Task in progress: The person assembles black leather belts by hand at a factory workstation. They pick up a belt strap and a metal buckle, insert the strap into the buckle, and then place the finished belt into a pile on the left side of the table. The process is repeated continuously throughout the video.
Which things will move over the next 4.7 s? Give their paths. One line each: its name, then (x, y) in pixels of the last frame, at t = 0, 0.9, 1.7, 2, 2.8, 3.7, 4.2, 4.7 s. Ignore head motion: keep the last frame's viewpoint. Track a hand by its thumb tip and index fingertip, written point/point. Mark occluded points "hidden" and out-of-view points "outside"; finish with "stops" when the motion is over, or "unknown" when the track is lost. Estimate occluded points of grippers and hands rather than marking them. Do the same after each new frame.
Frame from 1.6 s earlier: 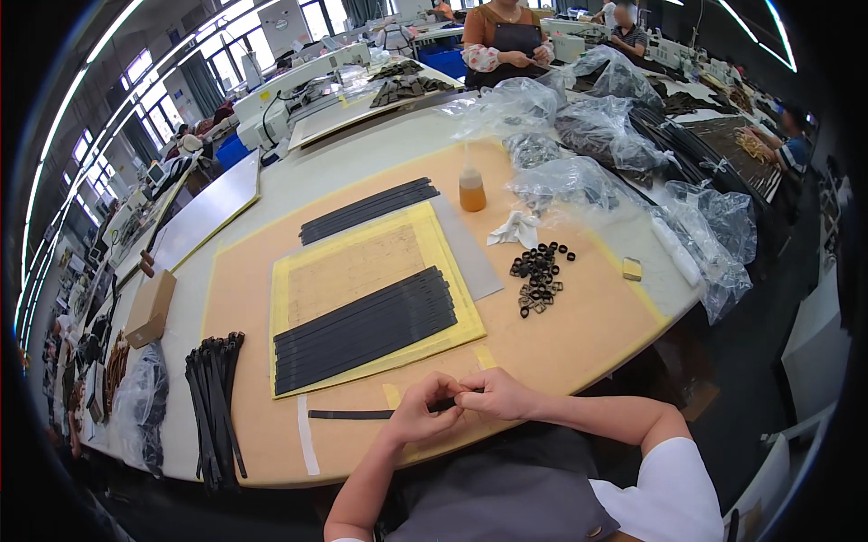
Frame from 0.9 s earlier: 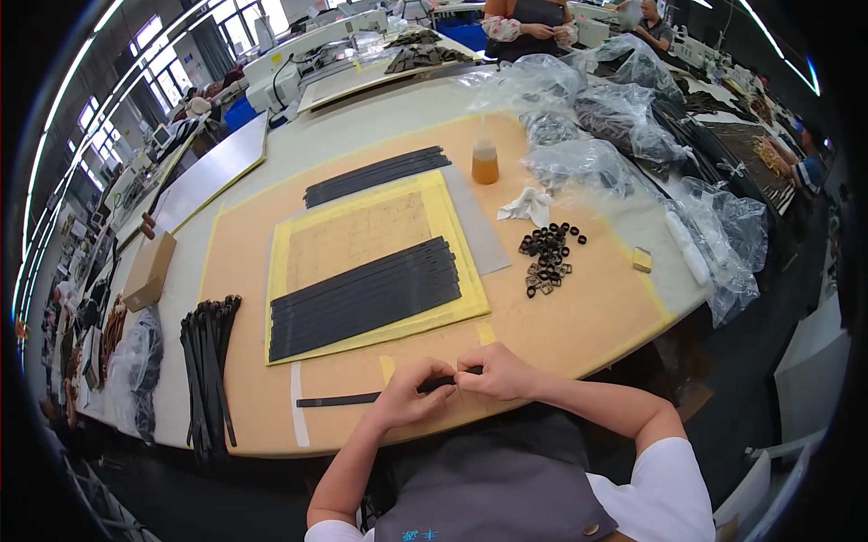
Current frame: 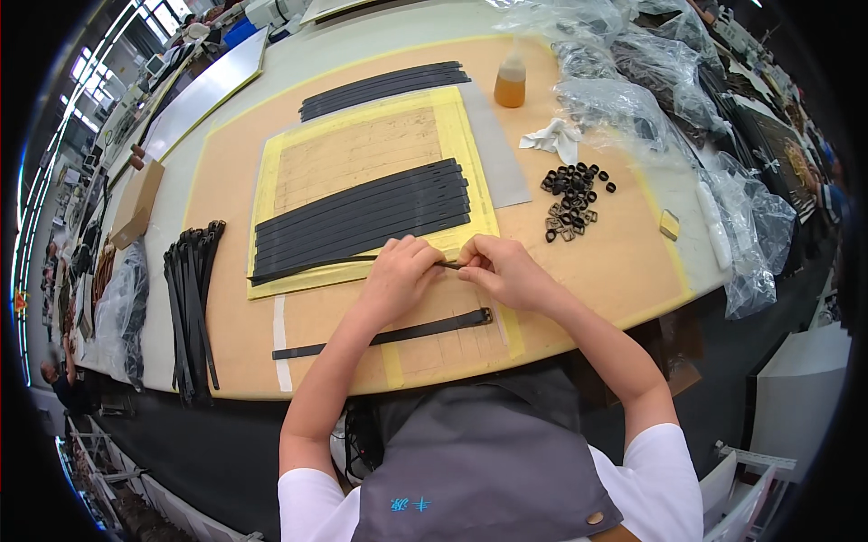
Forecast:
black leather strap: (359, 259) (378, 294) (372, 295) (371, 300) (362, 310) (370, 311) (376, 297) (374, 299)
small black keeper loop: hidden (498, 258) hidden hidden (449, 293) (457, 283) (461, 277) (465, 282)
metal buckle: hidden hidden (556, 229) (558, 235) (493, 291) (470, 287) (485, 272) (482, 283)
left hand: (439, 269)/(438, 253) (463, 278)/(464, 258) (462, 278)/(456, 261) (458, 281)/(450, 270) (468, 304)/(461, 295) (475, 298)/(464, 287) (464, 288)/(456, 271) (469, 295)/(466, 280)
right hand: (462, 275)/(469, 266) (504, 252)/(498, 247) (558, 228)/(565, 227) (560, 228)/(566, 225) (490, 285)/(495, 282) (470, 285)/(480, 277) (500, 255)/(493, 256) (478, 277)/(472, 274)

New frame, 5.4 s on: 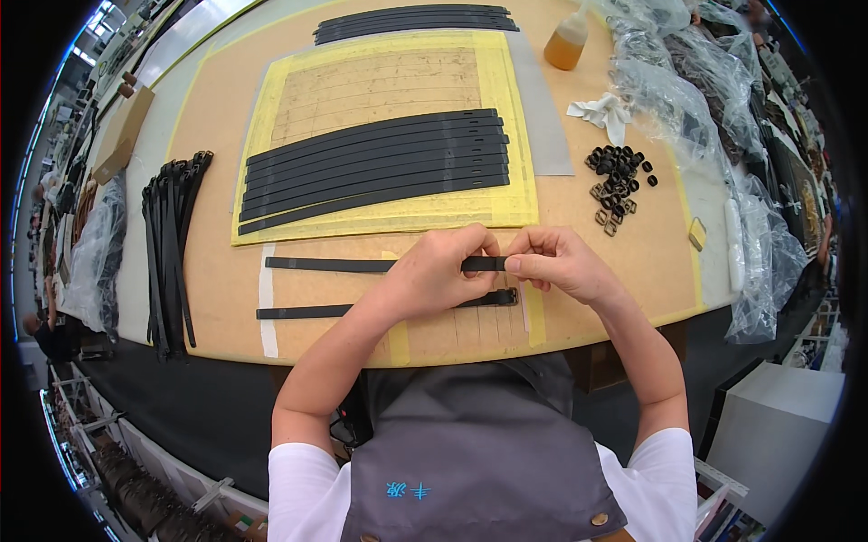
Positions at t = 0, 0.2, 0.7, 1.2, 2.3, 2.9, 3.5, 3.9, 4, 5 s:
black leather strap: (392, 266) (392, 266) (390, 267) (399, 266) (381, 291) (349, 297) stops
black leather strap: (372, 196) (372, 196) (372, 196) (372, 196) (369, 199) (375, 220) (387, 242) (386, 240) (386, 240) (387, 249)
small black keeper loop: (496, 263) (496, 263) (495, 263) hidden (495, 279) (499, 288) stops
small black keeper loop: hidden hidden hidden hidden hidden hidden (566, 216) (536, 231) (534, 233) hidden
left hand: (491, 274)/(488, 255) (492, 273)/(490, 255) (492, 272)/(489, 255) (499, 279)/(496, 263) (405, 290)/(408, 282) (466, 242)/(474, 223) (499, 244)/(498, 222) (493, 244)/(493, 223) (492, 246)/(492, 225) (494, 254)/(489, 230)
right hand: (507, 263)/(510, 267) (506, 263)/(509, 266) (504, 264)/(508, 266) (501, 269)/(499, 272) (492, 204)/(508, 198) (510, 230)/(517, 232) (572, 217)/(572, 220) (550, 229)/(546, 220) (547, 231)/(543, 222) (584, 217)/(592, 221)

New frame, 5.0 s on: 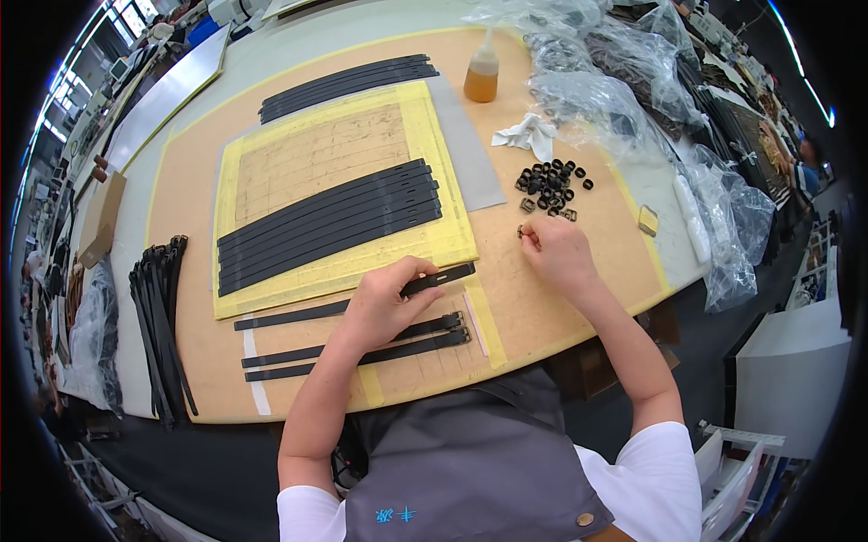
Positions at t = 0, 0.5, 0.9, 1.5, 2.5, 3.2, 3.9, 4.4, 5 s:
metal buckle: (522, 232) (522, 227) (504, 261) (517, 263) (473, 289) (444, 294) (451, 279) (451, 295) hidden
left hand: (437, 292)/(429, 273) (435, 296)/(425, 275) (435, 294)/(426, 274) (434, 296)/(426, 276) (434, 304)/(429, 289) (440, 311)/(434, 295) (435, 297)/(428, 277) (441, 306)/(439, 287) (433, 303)/(428, 287)
right hand: (522, 238)/(532, 239) (517, 228)/(529, 230) (510, 256)/(511, 250) (526, 268)/(525, 261) (474, 284)/(476, 283) (447, 297)/(452, 286) (474, 255)/(462, 254) (446, 291)/(440, 287) (446, 291)/(450, 295)

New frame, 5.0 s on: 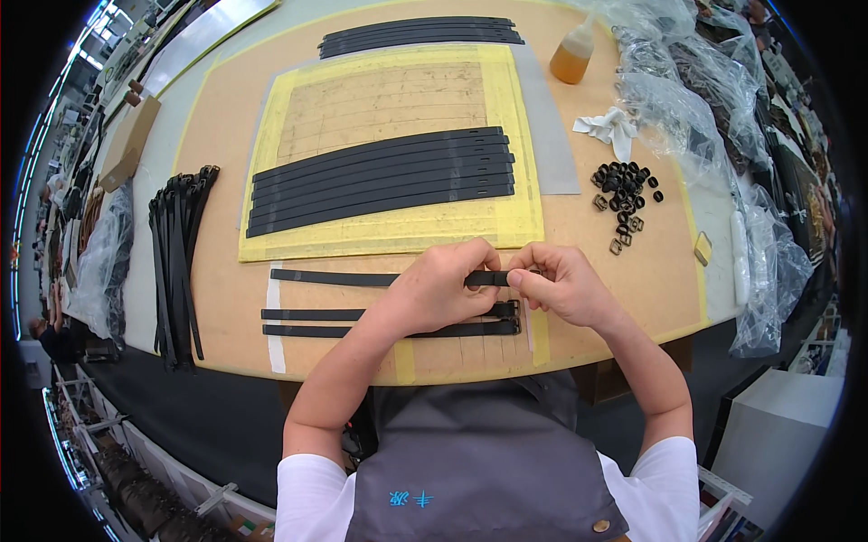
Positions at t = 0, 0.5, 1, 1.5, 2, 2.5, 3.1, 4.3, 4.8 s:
black leather strap: (395, 280) (394, 284) (395, 284) (399, 284) (398, 286) (367, 291) (380, 315) (400, 314) (400, 314)
black leather strap: (380, 206) (380, 206) (380, 206) (380, 206) (380, 206) (375, 201) (381, 221) (392, 242) (393, 240)
black leather strap: (380, 196) (380, 196) (380, 196) (380, 196) (380, 196) (380, 196) (380, 196) (395, 184) (399, 183)
small black keeper loop: (499, 278) (497, 277) (496, 278) (495, 274) (494, 271) (493, 267) (505, 311) (497, 308) (497, 308)
metal buckle: hidden hidden hidden (539, 279) (523, 272) (506, 265) (518, 311) (510, 310) (510, 310)
left hand: (492, 286)/(491, 268) (492, 285)/(490, 271) (495, 286)/(491, 271) (499, 295)/(502, 277) (503, 308)/(509, 286) (427, 292)/(430, 280) (434, 313)/(436, 303) (331, 190)/(312, 154) (433, 218)/(431, 178)
right hand: (510, 277)/(510, 281) (508, 276)/(510, 280) (507, 277)/(512, 280) (505, 282)/(513, 291) (506, 288)/(488, 290) (503, 209)/(513, 201) (511, 242)/(515, 232) (525, 243)/(521, 246) (515, 243)/(508, 240)

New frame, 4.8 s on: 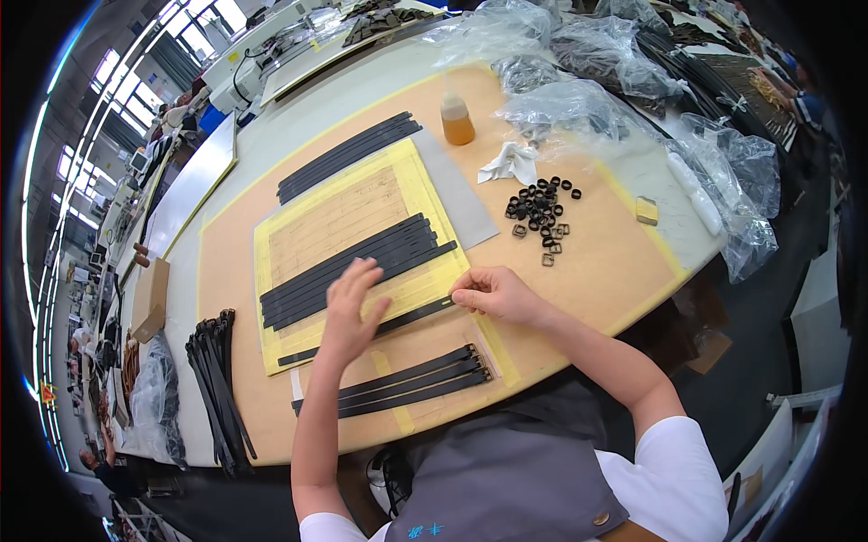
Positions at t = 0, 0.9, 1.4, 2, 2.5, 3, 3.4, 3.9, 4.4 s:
black leather strap: (378, 329) (361, 337) (362, 335) (363, 337) (361, 337) (360, 336) (358, 340) (357, 344) (366, 352)
small black keeper loop: hidden hidden hidden (553, 209) (547, 208) (513, 237) (484, 262) (447, 292) (431, 313)
left hand: (388, 302)/(376, 273) (429, 315)/(425, 299) (430, 315)/(424, 300) (430, 315)/(425, 301) (431, 315)/(426, 301) (427, 315)/(424, 300) (426, 315)/(422, 301) (422, 319)/(416, 304) (433, 325)/(421, 303)
right hand: (455, 295)/(453, 296) (579, 183)/(569, 175) (570, 181)/(560, 169) (558, 211)/(555, 200) (559, 208)/(542, 197) (492, 271)/(485, 266) (820, 366)/(835, 340) (449, 293)/(441, 286) (437, 312)/(431, 301)

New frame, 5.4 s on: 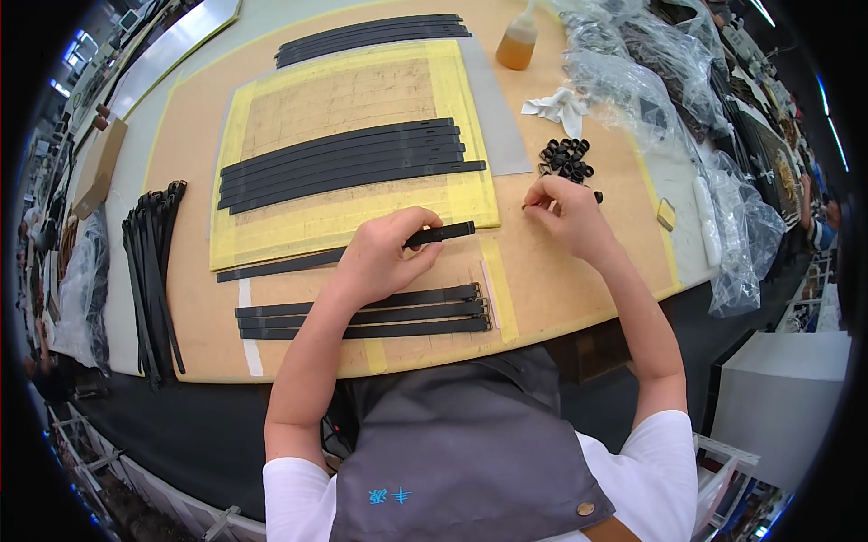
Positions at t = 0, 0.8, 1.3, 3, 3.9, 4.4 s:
black leather strap: (343, 253) (344, 259) (348, 265) (346, 268) stops
metal buckle: (525, 206) (509, 242) (492, 251) (455, 235) hidden hidden
left hand: (437, 245)/(435, 225) (439, 250)/(436, 232) (444, 264)/(445, 244) (441, 250)/(433, 234) (437, 264)/(433, 246) (439, 264)/(435, 246)
right hand: (532, 214)/(537, 206) (518, 244)/(522, 239) (498, 247)/(497, 248) (490, 221)/(467, 217) (454, 249)/(456, 252) (455, 251)/(458, 252)

